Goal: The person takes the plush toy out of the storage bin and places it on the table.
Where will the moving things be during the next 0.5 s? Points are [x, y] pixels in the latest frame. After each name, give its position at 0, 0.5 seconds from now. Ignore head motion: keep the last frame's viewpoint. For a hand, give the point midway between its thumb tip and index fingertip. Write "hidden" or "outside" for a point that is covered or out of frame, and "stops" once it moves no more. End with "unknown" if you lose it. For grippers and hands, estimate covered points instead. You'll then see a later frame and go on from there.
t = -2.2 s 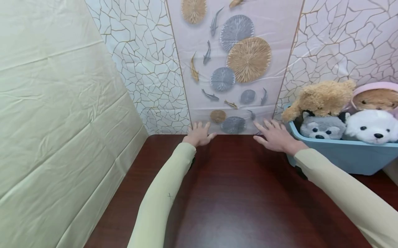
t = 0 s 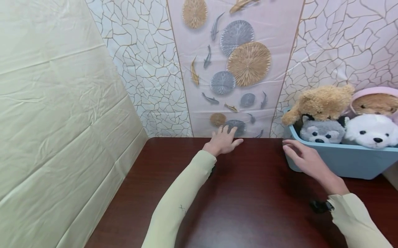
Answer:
right hand: [286, 145] [302, 150]

